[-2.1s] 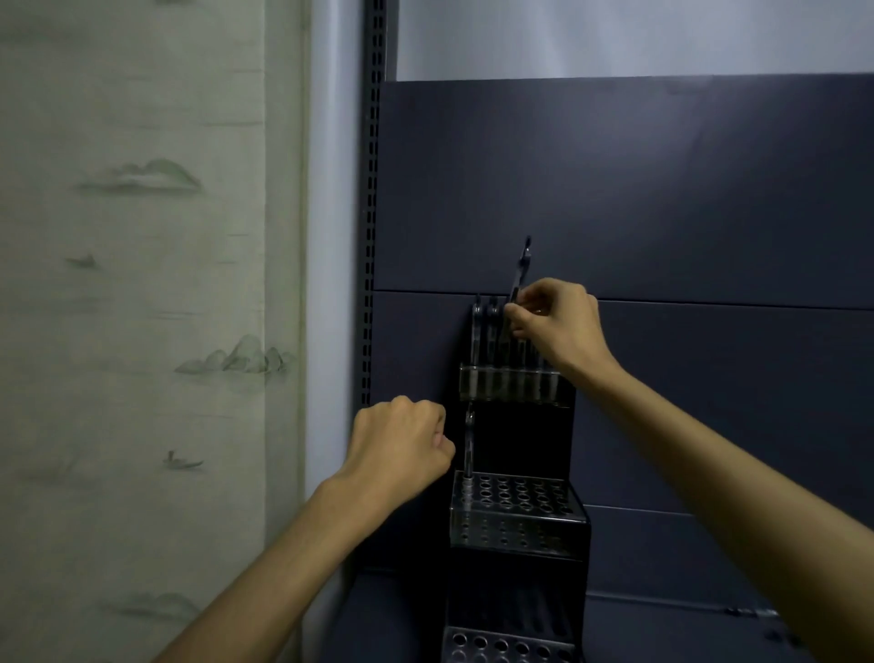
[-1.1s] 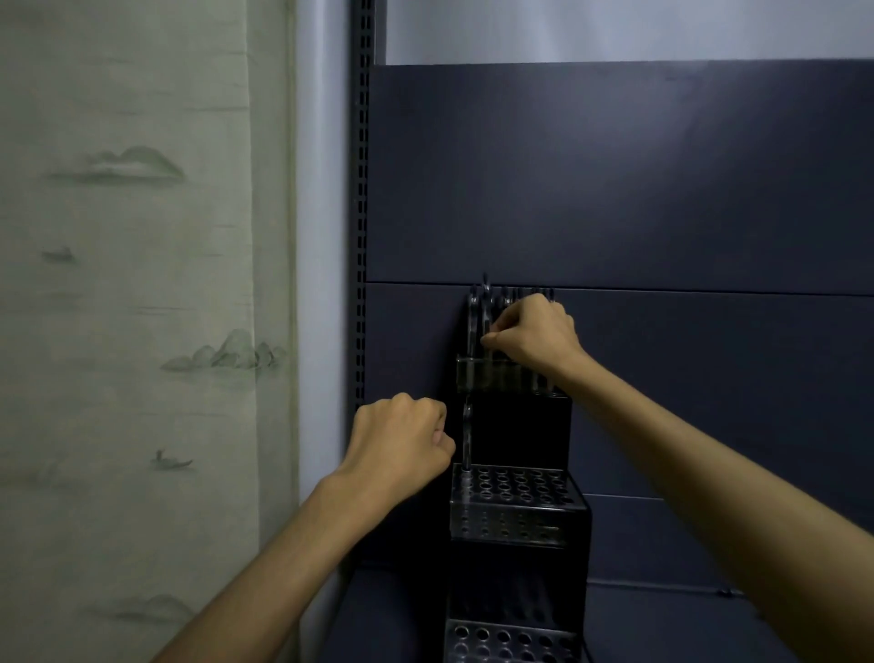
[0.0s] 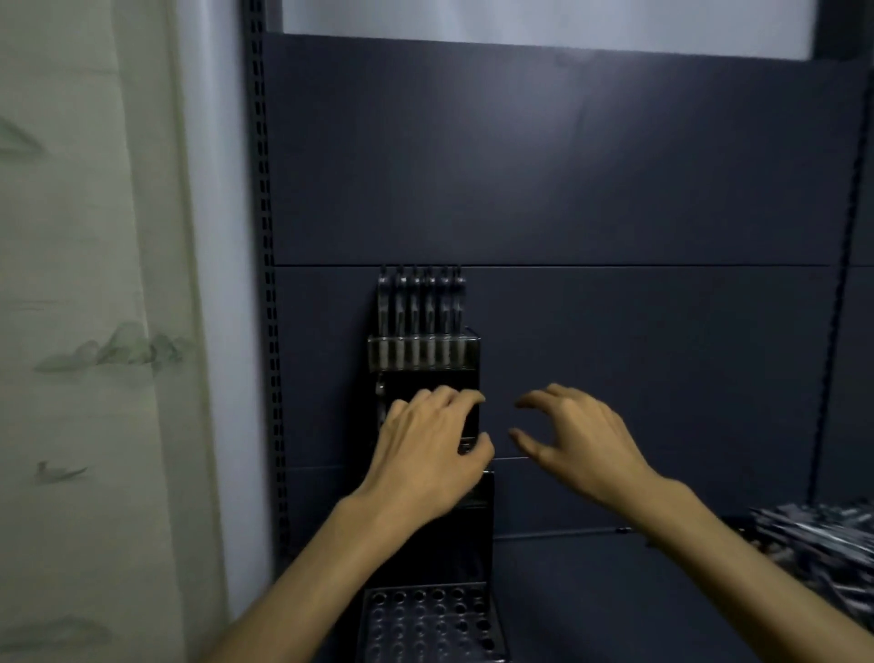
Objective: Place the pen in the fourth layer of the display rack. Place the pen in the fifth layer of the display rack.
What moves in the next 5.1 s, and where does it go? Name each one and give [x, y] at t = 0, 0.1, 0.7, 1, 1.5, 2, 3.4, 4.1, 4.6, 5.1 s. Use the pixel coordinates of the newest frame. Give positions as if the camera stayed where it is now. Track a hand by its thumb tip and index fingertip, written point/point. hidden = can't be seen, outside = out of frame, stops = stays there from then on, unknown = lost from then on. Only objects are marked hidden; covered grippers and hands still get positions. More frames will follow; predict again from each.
bunch of gel pens: hidden hidden hidden hidden hidden hidden hidden [772, 525] [720, 458] [716, 458]
left hand: [492, 422]/[487, 381] [536, 433]/[527, 388] [665, 460]/[640, 411] [721, 477]/[693, 435] [816, 529]/[778, 506] [828, 556]/[814, 507] [773, 529]/[789, 519] [751, 524]/[768, 508] [724, 473]/[721, 486] [720, 468]/[727, 481]
right hand: [506, 425]/[514, 394] [545, 433]/[547, 400] [703, 466]/[689, 438] [786, 483]/[769, 461] [845, 489]/[830, 482] [827, 491]/[823, 492] [815, 498]/[834, 517] [815, 498]/[842, 520] [815, 484]/[842, 504] [733, 419]/[710, 398]

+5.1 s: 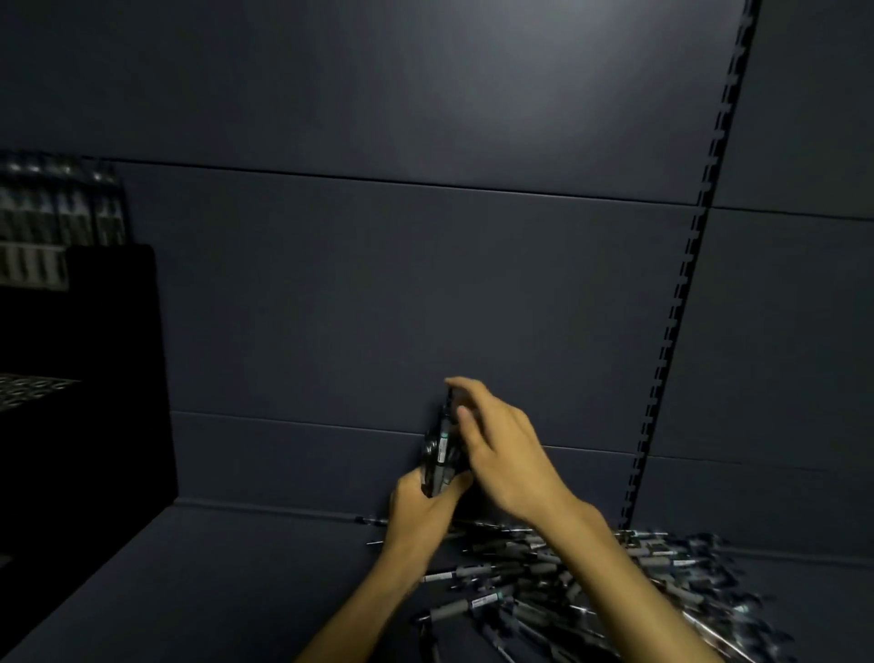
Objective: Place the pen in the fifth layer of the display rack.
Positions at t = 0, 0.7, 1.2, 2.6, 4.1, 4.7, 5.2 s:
bunch of gel pens: [441, 455] [432, 481] [437, 467] [203, 413] outside outside outside
clear gel pen with grey grip: hidden hidden hidden hidden outside outside [10, 199]
left hand: [470, 468]/[461, 486] [454, 500]/[461, 482] [444, 489]/[457, 496] [218, 443]/[205, 458] outside outside outside
right hand: [461, 406]/[445, 375] [425, 454]/[425, 454] [415, 467]/[420, 446] [211, 410]/[213, 434] outside outside/[7, 190] outside/[25, 200]

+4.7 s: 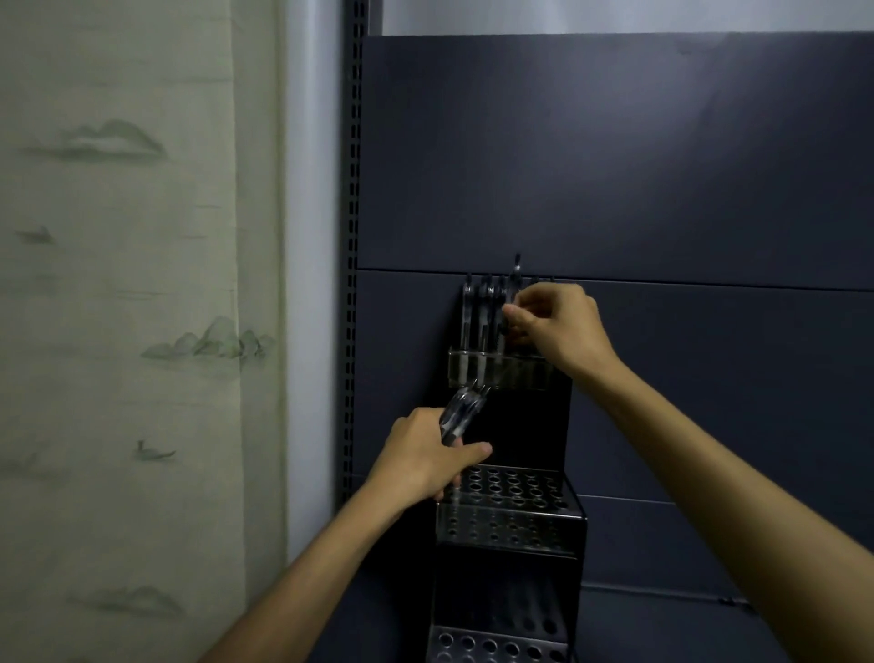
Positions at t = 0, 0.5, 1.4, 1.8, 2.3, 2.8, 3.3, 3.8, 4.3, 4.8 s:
bunch of gel pens: [459, 416] [467, 416] [474, 403] [470, 386] [473, 378] [471, 375] [471, 374] [482, 378] stops
clear gel pen with grey grip: [508, 309] [505, 316] [502, 329] hidden hidden hidden hidden hidden hidden hidden
clear gel pen with grey grip: hidden hidden hidden hidden [503, 375] [573, 290] [529, 300] [533, 315] [525, 312] [526, 311]
left hand: [489, 441]/[457, 454] [496, 442]/[464, 453] [506, 421]/[480, 440] [489, 401]/[496, 407] [502, 393]/[487, 407] [495, 400]/[467, 410] [496, 399]/[469, 408] [509, 404]/[482, 412] [502, 401]/[475, 410] [485, 399]/[465, 412]
right hand: [507, 302]/[511, 311] [500, 311]/[507, 316] [514, 337]/[514, 327] [474, 391]/[480, 402] [498, 375]/[502, 387] [572, 293]/[567, 283] [526, 305]/[527, 297] [531, 313]/[531, 312] [525, 313]/[523, 307] [524, 314]/[522, 311]

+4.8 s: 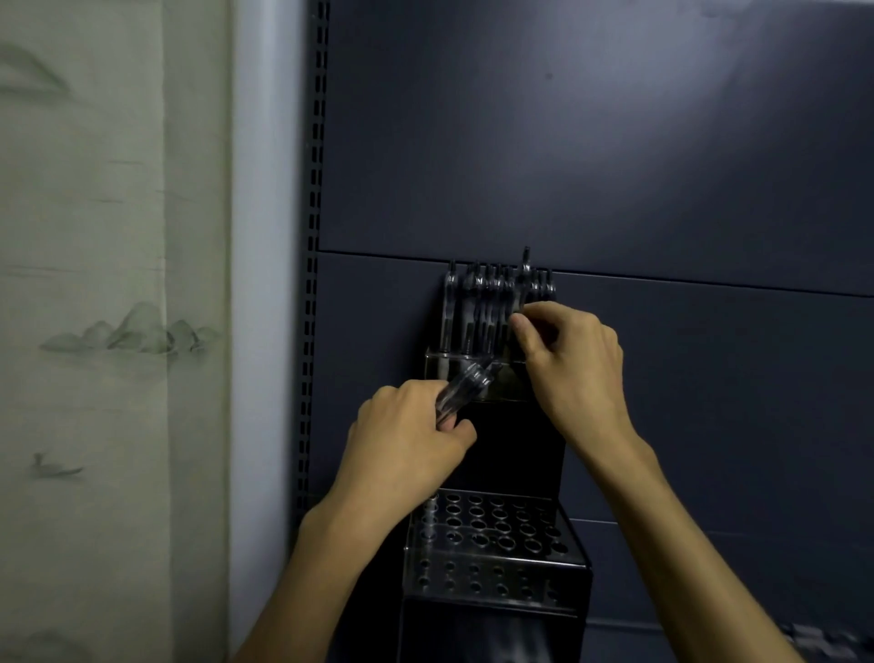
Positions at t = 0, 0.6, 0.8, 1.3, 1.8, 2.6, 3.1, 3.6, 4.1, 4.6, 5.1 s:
bunch of gel pens: [460, 392] [457, 386] [457, 385] [458, 389] [453, 399] [457, 395] [442, 387] [444, 387] [457, 394] [449, 380] [449, 384]
clear gel pen with grey grip: [519, 308] [511, 306] [507, 328] hidden hidden hidden hidden hidden hidden hidden hidden
clear gel pen with grey grip: hidden hidden hidden hidden [478, 393] [503, 352] [556, 283] [535, 331] [545, 329] hidden hidden
clear gel pen with grey grip: hidden hidden hidden hidden hidden hidden hidden hidden hidden [489, 388] [519, 377]
left hand: [468, 413]/[443, 430] [465, 409]/[438, 426] [466, 406]/[438, 425] [480, 416]/[454, 432] [474, 417]/[464, 441] [474, 397]/[453, 429] [454, 394]/[426, 430] [454, 394]/[428, 430] [468, 407]/[439, 439] [459, 407]/[445, 421] [460, 417]/[438, 429]
right hand: [517, 311]/[514, 308] [513, 310]/[511, 313] [509, 325]/[510, 333] [488, 393]/[479, 392] [491, 380]/[486, 396] [499, 363]/[495, 373] [552, 297]/[552, 295] [530, 341]/[532, 339] [534, 349]/[537, 351] [486, 377]/[487, 405] [528, 374]/[519, 364]

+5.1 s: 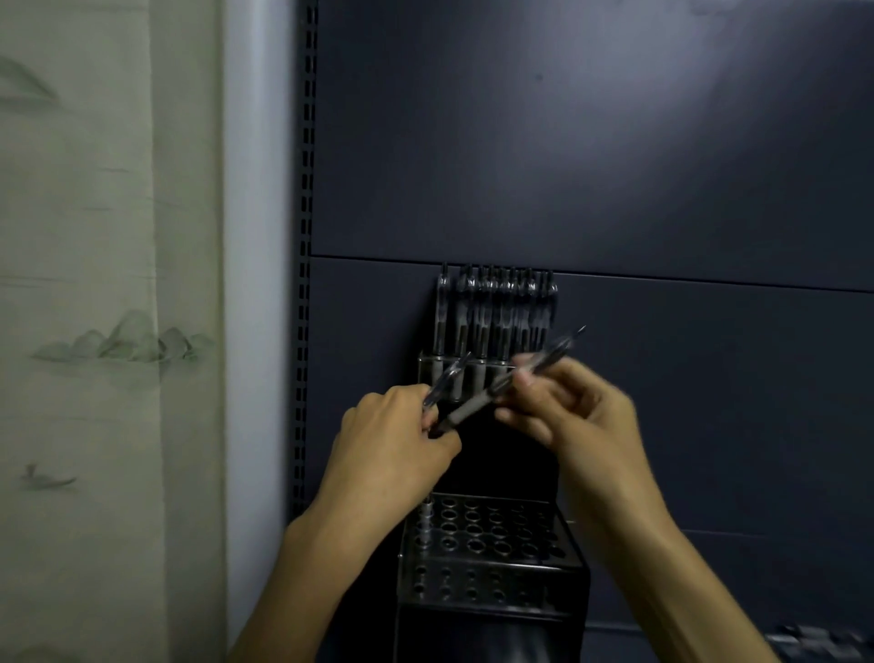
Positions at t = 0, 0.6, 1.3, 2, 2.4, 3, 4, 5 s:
clear gel pen with grey grip: [512, 379] [569, 291] [556, 315] [550, 333] [546, 334] [546, 334] [546, 334] hidden
clear gel pen with grey grip: hidden hidden hidden hidden [475, 436] [472, 452] [454, 464] [457, 464]
left hand: [454, 421]/[432, 433] [453, 408]/[422, 430] [451, 405]/[421, 430] [461, 412]/[426, 435] [479, 463]/[452, 475] [447, 482]/[434, 506] [415, 515]/[392, 529] [713, 585]/[699, 523]
right hand: [521, 376]/[512, 366] [566, 297]/[572, 287] [550, 313]/[556, 315] [547, 342]/[550, 340] [498, 434]/[497, 437] [465, 451]/[457, 444] [441, 472]/[453, 468] [725, 566]/[719, 536]

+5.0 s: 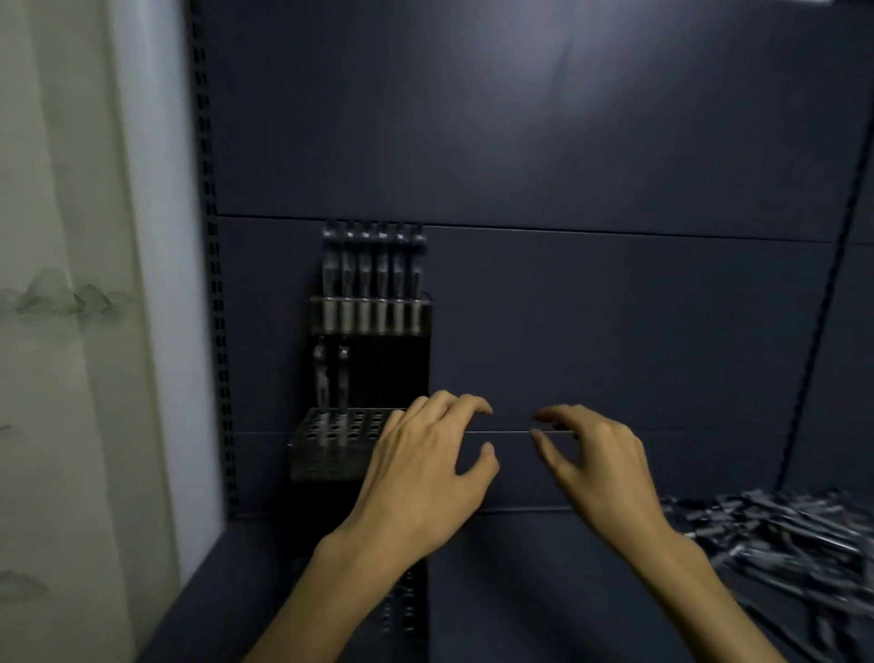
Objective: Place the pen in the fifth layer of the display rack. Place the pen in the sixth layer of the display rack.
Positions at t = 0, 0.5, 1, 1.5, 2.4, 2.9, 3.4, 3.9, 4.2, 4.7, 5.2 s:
small bunch of gel pens: hidden hidden hidden hidden hidden hidden [792, 574] [794, 563] [753, 472] [706, 523] [700, 530]
dark gel pen with grey grip: hidden hidden [731, 632] [731, 632] [787, 645] [789, 634] [823, 638] outside [868, 635] stops
left hand: [495, 435]/[496, 399] [653, 479]/[637, 446] [769, 614]/[754, 523] [812, 615]/[812, 548] [827, 617]/[832, 580] [793, 597]/[813, 587] [796, 598]/[802, 562] [789, 563]/[792, 561] [752, 489]/[778, 497] [767, 580]/[702, 525] [718, 547]/[683, 530]
right hand: [532, 436]/[534, 417] [645, 477]/[637, 460] [786, 465]/[779, 461] [803, 481]/[793, 480] [802, 510]/[790, 505] stops

